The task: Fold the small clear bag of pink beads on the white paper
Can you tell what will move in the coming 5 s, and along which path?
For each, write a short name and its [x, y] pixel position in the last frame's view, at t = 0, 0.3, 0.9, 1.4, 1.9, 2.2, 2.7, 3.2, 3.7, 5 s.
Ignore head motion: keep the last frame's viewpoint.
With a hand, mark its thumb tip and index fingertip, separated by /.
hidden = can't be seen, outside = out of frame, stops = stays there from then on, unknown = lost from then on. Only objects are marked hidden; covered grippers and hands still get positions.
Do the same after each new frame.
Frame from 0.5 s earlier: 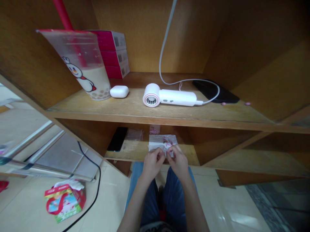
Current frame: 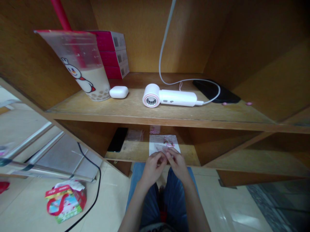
small clear plastic bag: [163, 150] [164, 150] [164, 149] [165, 148] [160, 151] [158, 152] [133, 140] [133, 135] [135, 134] [140, 134]
left hand: [165, 158]/[166, 162] [158, 152]/[157, 147] [158, 153]/[156, 149] [163, 158]/[162, 151] [154, 154]/[156, 149] [151, 153]/[154, 150] [134, 148]/[134, 147] [128, 133]/[125, 135] [132, 135]/[130, 134] [142, 142]/[145, 127]
right hand: [167, 153]/[162, 152] [170, 150]/[165, 150] [173, 148]/[166, 146] [172, 148]/[167, 146] [167, 150]/[165, 154] [166, 151]/[164, 156] [174, 136]/[172, 140] [170, 138]/[170, 139] [168, 139]/[169, 140] [168, 139]/[168, 140]

